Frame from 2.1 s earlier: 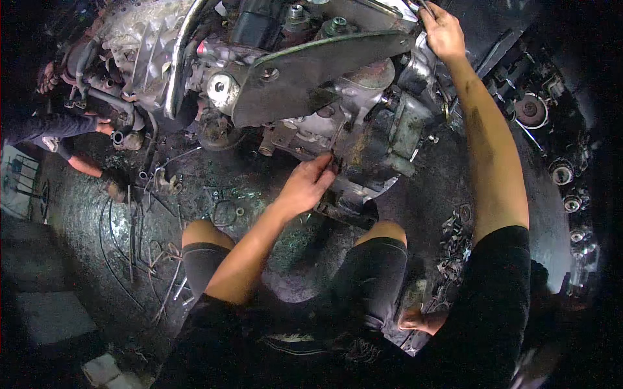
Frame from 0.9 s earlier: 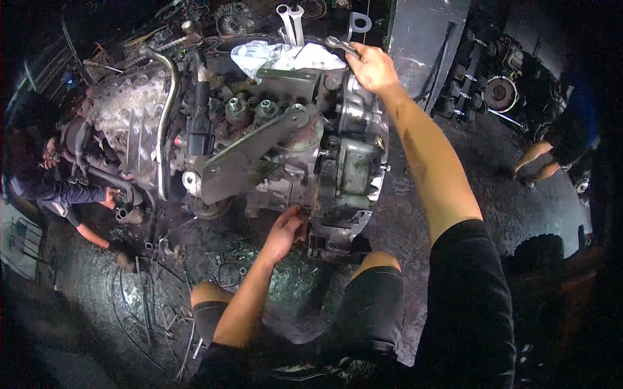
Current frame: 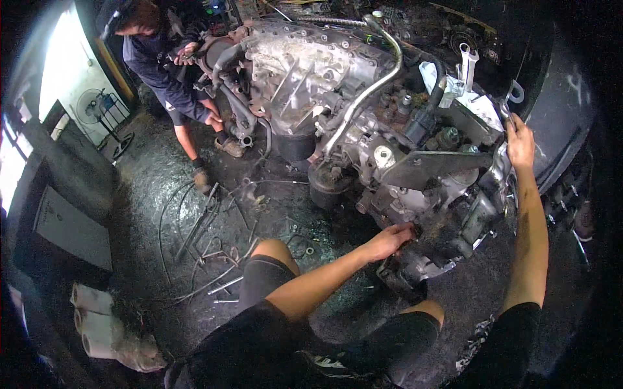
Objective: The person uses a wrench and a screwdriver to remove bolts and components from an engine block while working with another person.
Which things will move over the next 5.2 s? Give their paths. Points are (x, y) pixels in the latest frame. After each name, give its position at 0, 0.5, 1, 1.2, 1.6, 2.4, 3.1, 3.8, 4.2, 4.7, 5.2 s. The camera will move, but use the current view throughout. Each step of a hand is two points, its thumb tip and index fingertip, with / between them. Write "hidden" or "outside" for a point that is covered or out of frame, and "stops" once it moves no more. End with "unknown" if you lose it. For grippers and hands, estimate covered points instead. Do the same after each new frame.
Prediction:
left hand: (411, 225)/(413, 234) (414, 235)/(415, 238) (417, 233)/(415, 234) (421, 234)/(420, 234) (418, 235)/(418, 231) (422, 238)/(419, 233) (414, 235)/(412, 229) (418, 236)/(416, 230) (417, 236)/(414, 233) (416, 234)/(414, 229) (420, 237)/(416, 233)

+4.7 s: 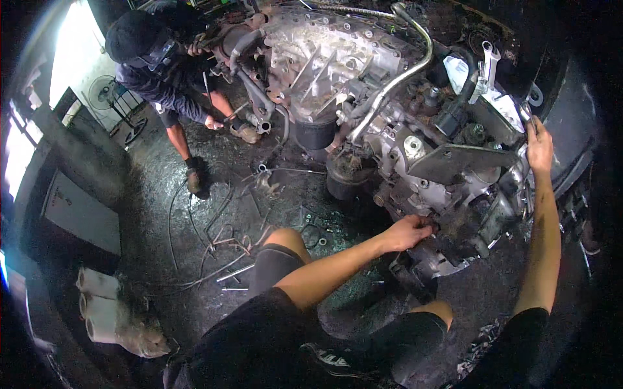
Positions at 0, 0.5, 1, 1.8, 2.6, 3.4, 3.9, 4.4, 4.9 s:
steel ring wrench: (529, 117) (530, 116) (529, 117) (530, 117) (531, 118) (525, 117) (530, 125) (536, 129) (543, 132)
small dark bolt: (433, 227) (438, 228) (434, 229) (436, 227) (437, 228) (408, 234) hidden hidden hidden
left hand: (435, 231)/(433, 227) (439, 235)/(435, 230) (437, 233)/(436, 232) (436, 233)/(437, 227) (436, 230)/(433, 225) (407, 229)/(400, 226) (271, 85)/(271, 73) (280, 74)/(272, 61) (293, 97)/(291, 86)
right hand: (531, 122)/(535, 115) (532, 122)/(536, 115) (532, 122)/(536, 116) (533, 122)/(537, 115) (533, 125)/(537, 117) (527, 123)/(532, 116) (531, 131)/(533, 124) (539, 141)/(541, 126) (544, 134)/(548, 126)

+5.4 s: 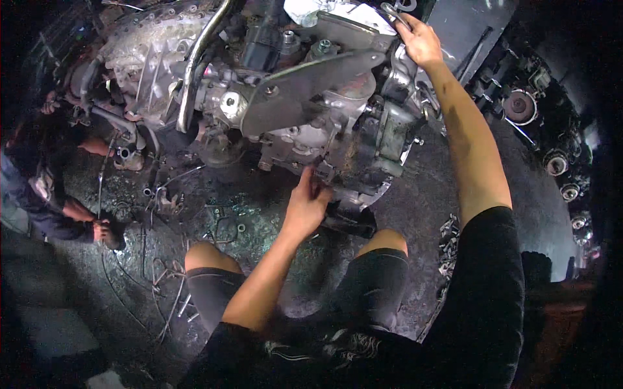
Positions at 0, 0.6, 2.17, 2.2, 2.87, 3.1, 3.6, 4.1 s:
white rag: (331, 12) (331, 12) (331, 12) (331, 12) outside hidden hidden hidden
steel ring wrench: (395, 16) (472, 17) (265, 320) (266, 326) outside hidden hidden hidden
small dark bolt: (319, 175) (303, 219) hidden hidden hidden hidden hidden hidden
left hand: (324, 189)/(311, 169) (308, 228)/(303, 217) outside/(260, 350) outside/(262, 359) unknown
right hand: (397, 23)/(399, 13) (475, 38)/(476, 27) (358, 8)/outside (352, 9)/outside outside unknown

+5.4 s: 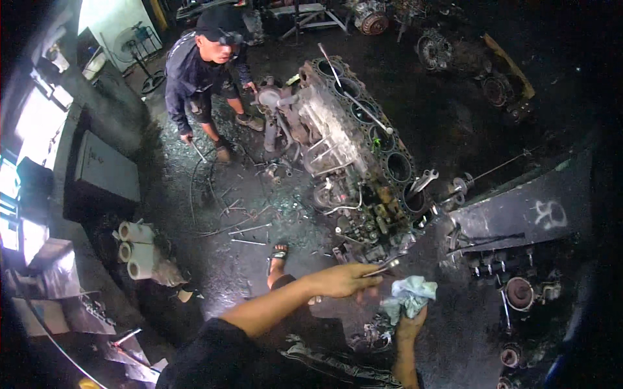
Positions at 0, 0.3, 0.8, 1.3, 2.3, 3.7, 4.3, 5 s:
white rag: (410, 297) (371, 281) (294, 237) (303, 222) (257, 240) (425, 371) (454, 359) (502, 351)
steel ring wrench: (383, 268) (370, 274) (286, 257) (251, 214) (245, 214) (471, 352) (497, 305) (513, 340)
slim steel wrench: (384, 265) (370, 270) hidden hidden (243, 209) (473, 355) (501, 306) hidden
left hand: (382, 286)/(387, 281) (366, 292)/(368, 285) (286, 256)/(290, 255) (250, 223)/(260, 232) (240, 230)/(248, 211) (463, 362)/(457, 363) (496, 313)/(488, 315) (506, 345)/(511, 343)
right hand: (404, 303)/(411, 292) (357, 307)/(371, 290) (305, 251)/(308, 246) (287, 241)/(309, 226) (256, 236)/(272, 232) (435, 366)/(443, 347) (461, 356)/(460, 353) (506, 345)/(509, 342)

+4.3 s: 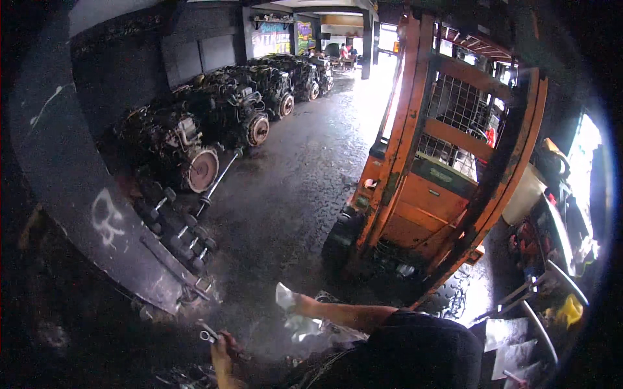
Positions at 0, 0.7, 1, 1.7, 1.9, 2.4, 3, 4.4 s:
white rag: (296, 313) (247, 288) (252, 277) (242, 269) (248, 272) (246, 267) (240, 294) (218, 346)
steel ring wrench: (210, 338) (231, 251) (238, 247) (248, 236) (263, 237) (252, 242) (241, 261) hidden
left hand: (219, 336)/(227, 337) (242, 261)/(236, 246) (248, 257)/(240, 246) (259, 252)/(248, 240) (280, 254)/(273, 228) (257, 249)/(254, 244) (245, 264)/(243, 258) (157, 331)/(150, 321)
right hand: (287, 304)/(284, 301) (242, 267)/(237, 258) (255, 253)/(253, 247) (255, 251)/(239, 243) (268, 256)/(253, 253) (268, 247)/(253, 238) (246, 270)/(237, 268) (216, 352)/(204, 346)

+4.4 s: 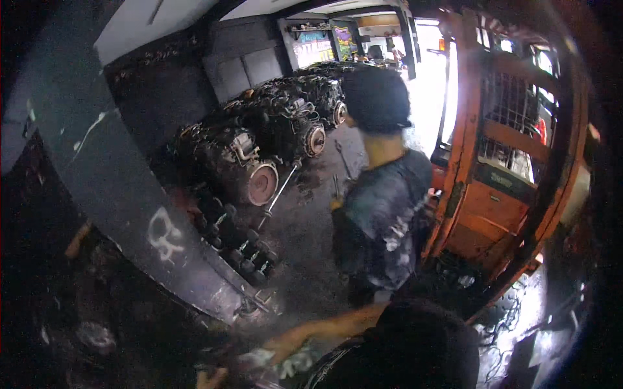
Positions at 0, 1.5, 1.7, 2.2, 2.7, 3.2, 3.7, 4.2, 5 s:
white rag: (277, 361) outside outside outside outside stops
left hand: (220, 354)/(212, 342) outside unknown
right hand: (278, 372)/(265, 365) outside unknown

